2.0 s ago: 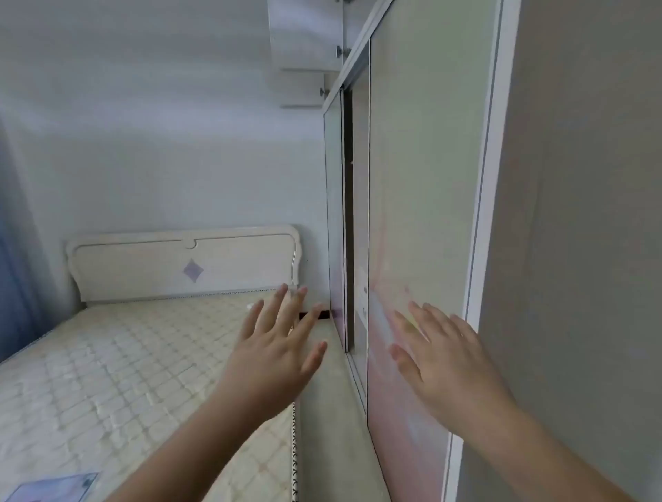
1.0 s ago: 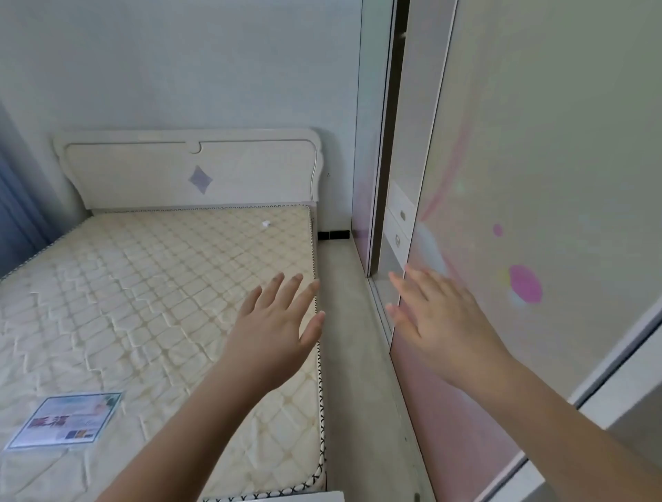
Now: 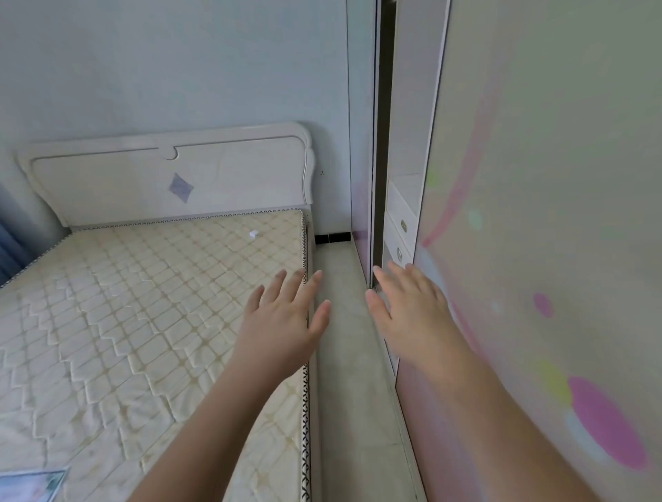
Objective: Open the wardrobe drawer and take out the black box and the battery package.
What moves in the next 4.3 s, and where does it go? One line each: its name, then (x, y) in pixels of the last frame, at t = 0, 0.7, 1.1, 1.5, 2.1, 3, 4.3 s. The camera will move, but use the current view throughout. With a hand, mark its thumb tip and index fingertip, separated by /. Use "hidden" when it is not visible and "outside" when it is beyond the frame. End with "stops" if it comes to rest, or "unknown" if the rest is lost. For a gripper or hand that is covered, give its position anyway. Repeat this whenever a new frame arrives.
left hand: (325, 303)/(318, 264) (291, 172)/(289, 160) (303, 152)/(299, 148) (301, 121)/(297, 113) (320, 120)/(318, 111) (404, 142)/(411, 130) (388, 206)/(404, 197)
right hand: (370, 290)/(375, 262) (314, 166)/(326, 164) (317, 146)/(325, 141) (318, 124)/(322, 117) (332, 115)/(337, 106) (410, 131)/(426, 132) (397, 222)/(405, 231)

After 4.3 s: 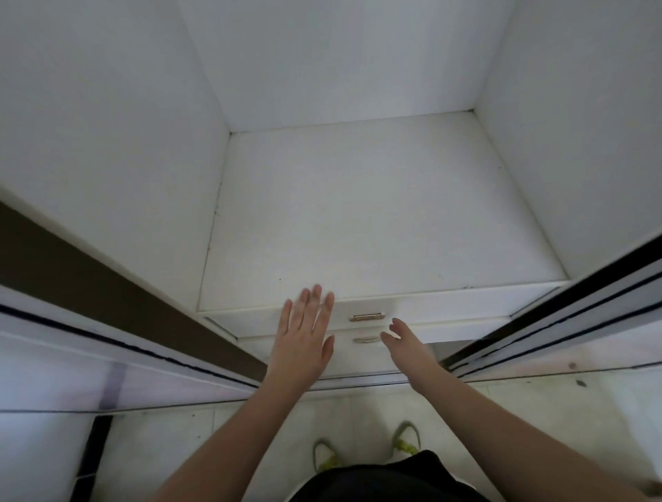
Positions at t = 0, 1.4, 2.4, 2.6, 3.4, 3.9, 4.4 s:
white wardrobe drawer: (370, 313) (383, 331) (388, 367) stops
black box case: hidden (351, 328) (351, 328) (351, 328) (351, 328) (363, 334) (371, 337)
green battery package: hidden (401, 331) (401, 331) (401, 331) (424, 323) (424, 318) (431, 323)
left hand: (329, 338)/(323, 295) (334, 364)/(332, 326) (354, 361)/(338, 362) (341, 356)/(336, 367) (341, 340)/(333, 339) (365, 341)/(328, 338) (369, 348)/(348, 347)
right hand: (383, 331)/(392, 318) (382, 354)/(381, 370) (418, 371)/(427, 385) (412, 354)/(420, 358) (396, 332)/(422, 322) (394, 336)/(419, 325) (398, 341)/(412, 332)

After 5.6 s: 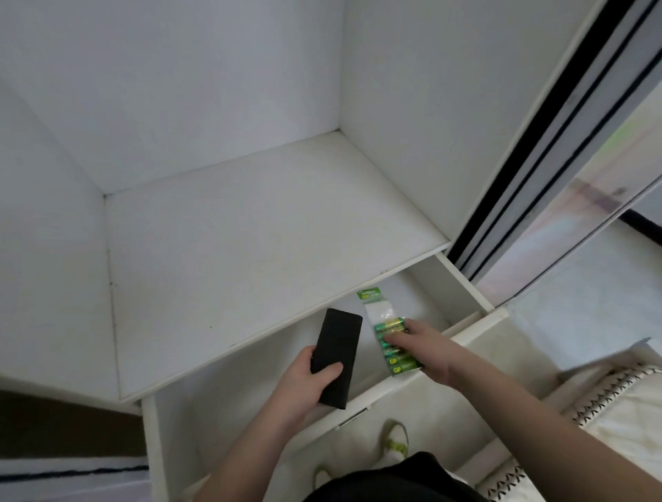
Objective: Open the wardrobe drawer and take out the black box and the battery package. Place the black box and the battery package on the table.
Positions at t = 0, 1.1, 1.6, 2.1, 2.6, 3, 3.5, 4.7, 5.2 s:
black box case: (336, 356) (622, 300) outside outside outside outside outside outside outside
green battery package: (389, 330) outside outside outside outside outside outside outside outside
left hand: (340, 365)/(333, 353) (601, 313)/(597, 292) (654, 324)/(653, 304) outside outside outside outside outside outside
right hand: (382, 338)/(380, 331) outside outside outside outside outside outside outside outside

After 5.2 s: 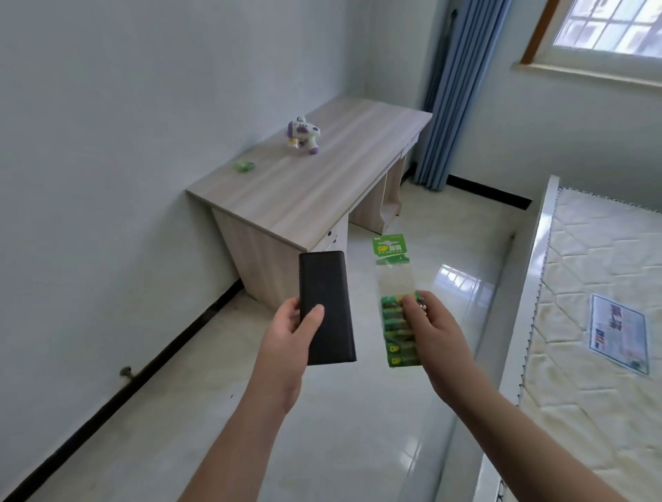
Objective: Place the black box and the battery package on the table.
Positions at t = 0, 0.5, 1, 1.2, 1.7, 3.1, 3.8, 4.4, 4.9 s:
black box case: (327, 306) (364, 256) (422, 178) (416, 166) (379, 134) (345, 137) (336, 164) stops
green battery package: (398, 300) (437, 248) (473, 172) (465, 156) (420, 122) (358, 124) (349, 149) stops
left hand: (319, 305)/(320, 296) (358, 252)/(360, 249) (416, 168)/(416, 174) (411, 156)/(410, 162) (374, 125)/(374, 131) (349, 138)/(343, 139) (338, 164)/(331, 168) (337, 167)/(330, 170) (333, 168)/(326, 169)
right hand: (407, 296)/(396, 301) (445, 244)/(434, 248) (480, 168)/(470, 172) (471, 152)/(462, 157) (425, 117)/(419, 122) (360, 122)/(358, 127) (349, 147)/(352, 148) (350, 149)/(352, 151) (351, 141)/(351, 141)

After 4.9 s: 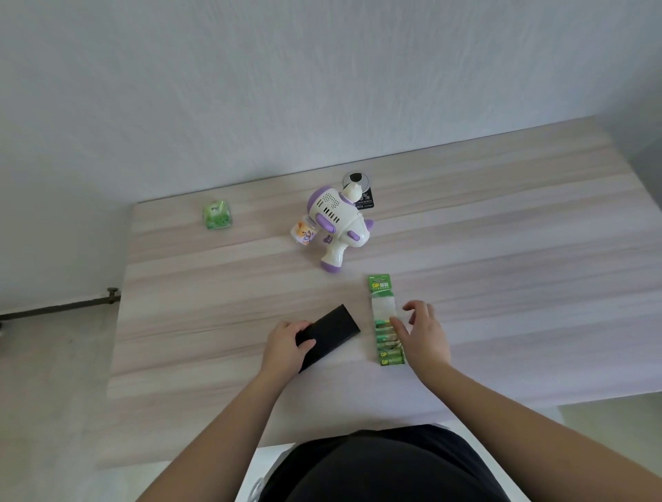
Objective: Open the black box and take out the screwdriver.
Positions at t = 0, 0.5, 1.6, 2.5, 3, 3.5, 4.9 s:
black box case: (326, 334) (319, 339) (306, 347) (308, 346) (307, 347) (306, 346) (282, 345)
left hand: (311, 338)/(310, 322) (287, 331)/(279, 325) (290, 345)/(270, 357) (319, 367)/(310, 319) (316, 360)/(311, 322) (313, 358)/(311, 321) (293, 354)/(292, 318)
right hand: (394, 316)/(404, 309) (352, 333)/(349, 308) (355, 348)/(348, 330) (345, 342)/(346, 333) (340, 341)/(345, 336) (339, 342)/(345, 337) (334, 336)/(342, 335)

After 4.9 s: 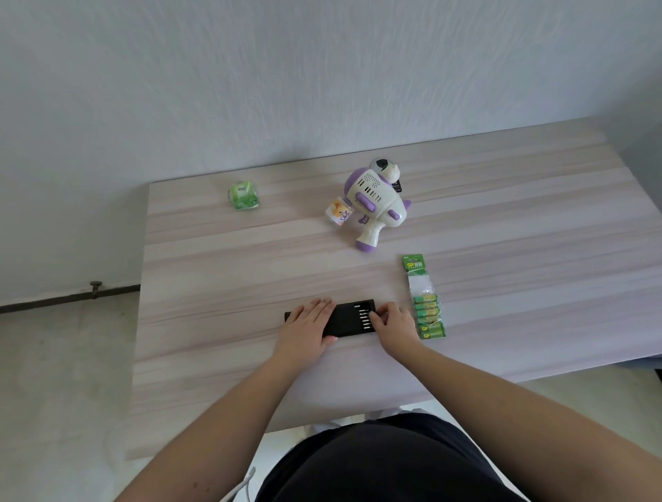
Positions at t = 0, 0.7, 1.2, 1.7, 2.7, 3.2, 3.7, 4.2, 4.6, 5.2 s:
black box case: (323, 322) (325, 329) (321, 328) (301, 334) (266, 347) (273, 331) (275, 339) (297, 332) stops
black screwdriver bit tray: (365, 317) (369, 317) (367, 318) (357, 319) (347, 323) (347, 315) (343, 316) (335, 327) stops
left hand: (335, 331)/(332, 296) (360, 333)/(347, 300) (354, 333)/(342, 300) (334, 339)/(322, 309) (297, 352)/(287, 319) (303, 323)/(281, 300) (277, 356)/(276, 327) (306, 342)/(291, 308) (317, 344)/(306, 313) (327, 339)/(316, 300)
right hand: (373, 312)/(379, 313) (378, 311)/(383, 311) (379, 311)/(383, 312) (380, 311)/(383, 312) (379, 310)/(384, 311) (382, 316)/(382, 299) (352, 313)/(368, 281) (336, 327)/(344, 283) (345, 321)/(340, 307) (340, 325)/(336, 310)

